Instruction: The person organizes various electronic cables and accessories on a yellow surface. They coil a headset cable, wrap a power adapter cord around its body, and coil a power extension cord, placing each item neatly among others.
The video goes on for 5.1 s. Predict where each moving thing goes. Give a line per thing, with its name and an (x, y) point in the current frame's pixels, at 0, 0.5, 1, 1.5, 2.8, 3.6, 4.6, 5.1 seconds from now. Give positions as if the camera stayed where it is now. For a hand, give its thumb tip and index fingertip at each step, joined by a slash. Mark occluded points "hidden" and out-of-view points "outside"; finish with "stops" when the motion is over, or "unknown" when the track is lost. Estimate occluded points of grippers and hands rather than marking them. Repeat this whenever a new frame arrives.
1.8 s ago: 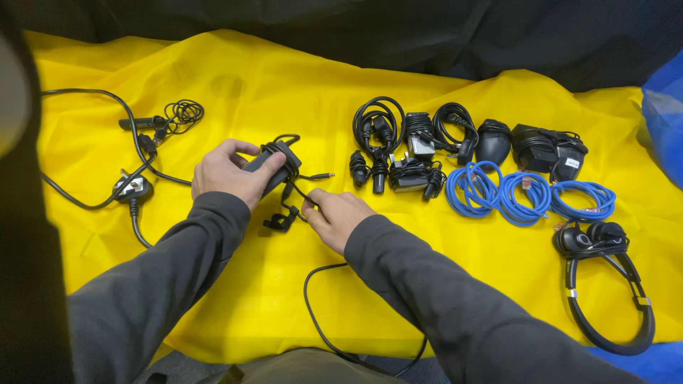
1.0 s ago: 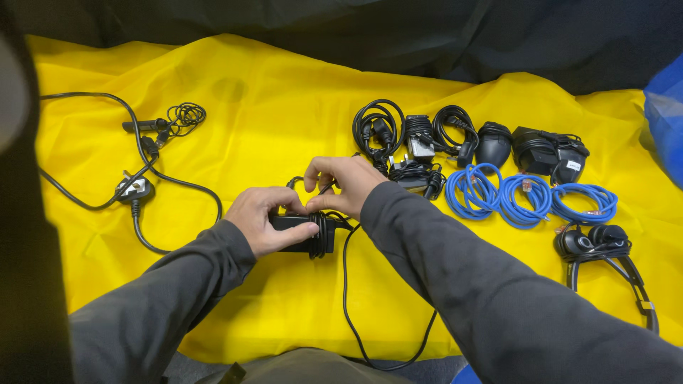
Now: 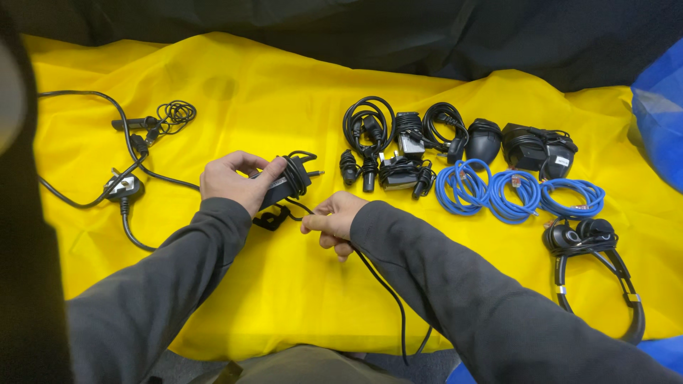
black laptop power adapter with cord: (282, 183) (294, 205) (313, 208) (316, 197) (303, 187) (312, 169) (318, 218) (303, 153)
left hand: (281, 162)/(266, 169) (303, 193)/(285, 189) (317, 183)/(305, 192) (316, 167)/(313, 175) (316, 166)/(295, 168) (296, 133)/(299, 150) (313, 183)/(315, 194) (279, 122)/(284, 127)
right hand: (305, 221)/(308, 233) (310, 174)/(318, 191) (324, 169)/(326, 170) (335, 178)/(329, 190) (318, 171)/(324, 193) (334, 183)/(334, 189) (324, 188)/(335, 174) (327, 185)/(311, 190)

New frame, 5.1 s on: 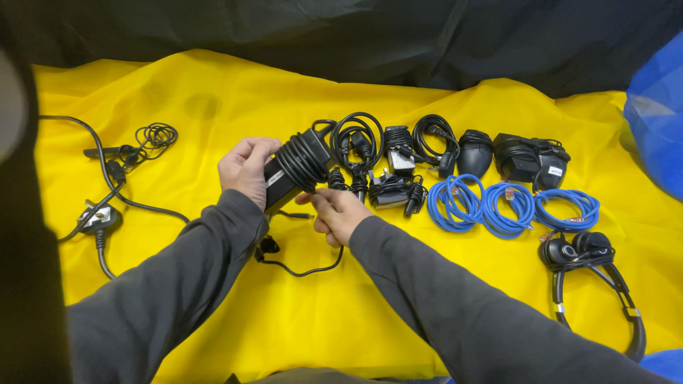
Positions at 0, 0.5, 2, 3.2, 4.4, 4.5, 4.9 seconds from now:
black laptop power adapter with cord: (293, 170) (275, 174) (281, 179) (310, 241) (316, 210) (316, 198) (300, 189)
left hand: (269, 141)/(274, 145) (267, 149)/(251, 162) (256, 159)/(252, 183) (306, 201)/(303, 213) (308, 175)/(309, 184) (303, 167)/(305, 175) (265, 171)/(270, 186)
right hand: (318, 200)/(302, 205) (297, 210)/(297, 219) (289, 230)/(296, 221) (311, 203)/(312, 193) (342, 209)/(341, 210) (342, 215)/(343, 218) (312, 217)/(322, 220)

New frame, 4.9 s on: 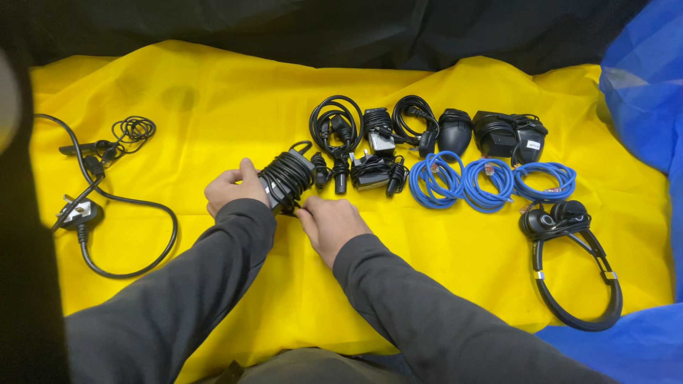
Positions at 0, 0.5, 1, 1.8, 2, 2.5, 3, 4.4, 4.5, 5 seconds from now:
black laptop power adapter with cord: (284, 180) (293, 177) (294, 180) (288, 170) (288, 169) (295, 182) (286, 177) (386, 205) (430, 218) (479, 221)
left hand: (247, 163)/(253, 179) (303, 162)/(303, 193) (287, 151)/(304, 187) (291, 154)/(297, 177) (292, 160)/(288, 174) (304, 168)/(301, 192) (300, 167)/(282, 186) (352, 215)/(354, 201) (336, 190)/(327, 167) (315, 174)/(295, 156)
right hand: (297, 210)/(308, 212) (317, 177)/(328, 175) (324, 173)/(322, 157) (303, 178)/(307, 173) (301, 183)/(307, 180) (307, 187)/(317, 185) (309, 179)/(318, 158) (383, 228)/(408, 184) (426, 234)/(454, 198) (476, 239)/(506, 206)

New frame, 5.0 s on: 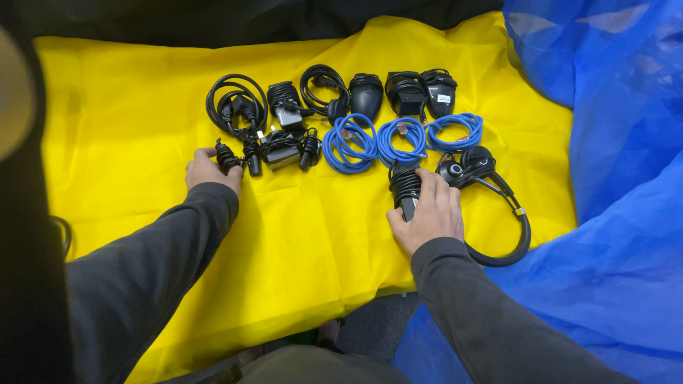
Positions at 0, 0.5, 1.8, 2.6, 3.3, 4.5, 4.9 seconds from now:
black laptop power adapter with cord: (407, 190) (413, 218) stops
black power cord with three-pin plug: (65, 229) (65, 229) (59, 240) (155, 228) (155, 223) (142, 235) (122, 209)
left hand: (237, 168)/(212, 152) (122, 200)/(74, 183) (84, 243)/(60, 235) (184, 233)/(178, 216) (172, 229)/(177, 216) (171, 238)/(187, 223) (90, 236)/(114, 185)
right hand: (398, 210)/(422, 172) (344, 213)/(344, 185) (182, 231)/(172, 235) (249, 210)/(245, 213) (243, 200)/(231, 196) (204, 235)/(213, 229) (242, 208)/(252, 211)

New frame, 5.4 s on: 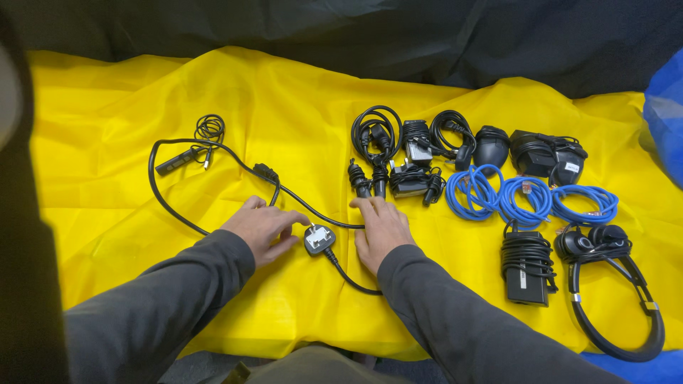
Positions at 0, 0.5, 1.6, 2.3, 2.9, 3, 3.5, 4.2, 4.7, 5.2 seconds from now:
black power cord with three-pin plug: (293, 196) (281, 199) (314, 187) (303, 204) stops
small black stick device with thin cable: (192, 154) (192, 154) (196, 147) (243, 134) (241, 179) (214, 174) (344, 212) (336, 218) (281, 190) (331, 214)
left hand: (294, 242)/(304, 224) (250, 168)/(235, 141) (195, 155)/(196, 154) (243, 154)/(239, 136) (246, 170)/(236, 178) (216, 165)/(218, 176) (351, 210)/(347, 186) (335, 221)/(338, 224) (250, 145)/(262, 144) (331, 219)/(311, 226)
right hand: (360, 232)/(354, 204) (324, 268)/(326, 232) (330, 246)/(348, 223) (339, 198)/(355, 171) (389, 207)/(396, 183) (386, 211)/(390, 202) (376, 205)/(365, 218) (369, 199)/(369, 220) (375, 219)/(377, 225) (367, 211)/(367, 210)

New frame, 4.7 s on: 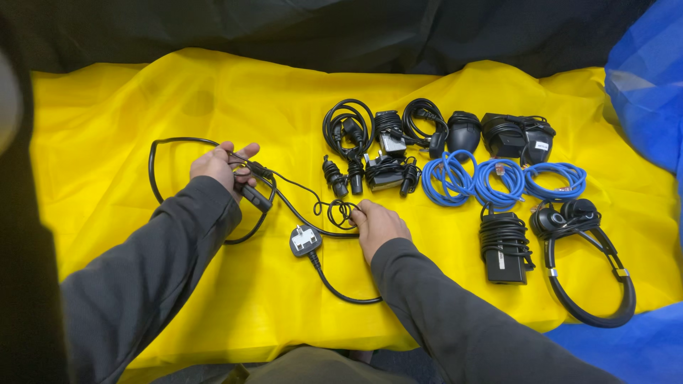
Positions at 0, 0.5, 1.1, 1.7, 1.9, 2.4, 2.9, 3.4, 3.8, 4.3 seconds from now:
small black stick device with thin cable: (256, 190) (309, 211) (267, 191) (268, 189) (263, 191) (260, 193) (274, 204) (277, 204) (271, 188) (297, 197)
left hand: (222, 147)/(235, 145) (311, 216)/(292, 225) (268, 142)/(255, 166) (286, 197)/(266, 185) (268, 190)/(245, 159) (214, 159)/(207, 162) (189, 169)/(186, 170) (162, 176)/(158, 176) (253, 170)/(241, 154) (295, 166)/(310, 168)
right hand: (355, 212)/(358, 218) (347, 206)/(347, 204) (357, 211)/(357, 216) (357, 211)/(361, 212) (387, 206)/(389, 218) (413, 207)/(421, 222) (440, 211)/(446, 228) (455, 200)/(461, 215) (393, 187)/(396, 195) (324, 182)/(314, 183)

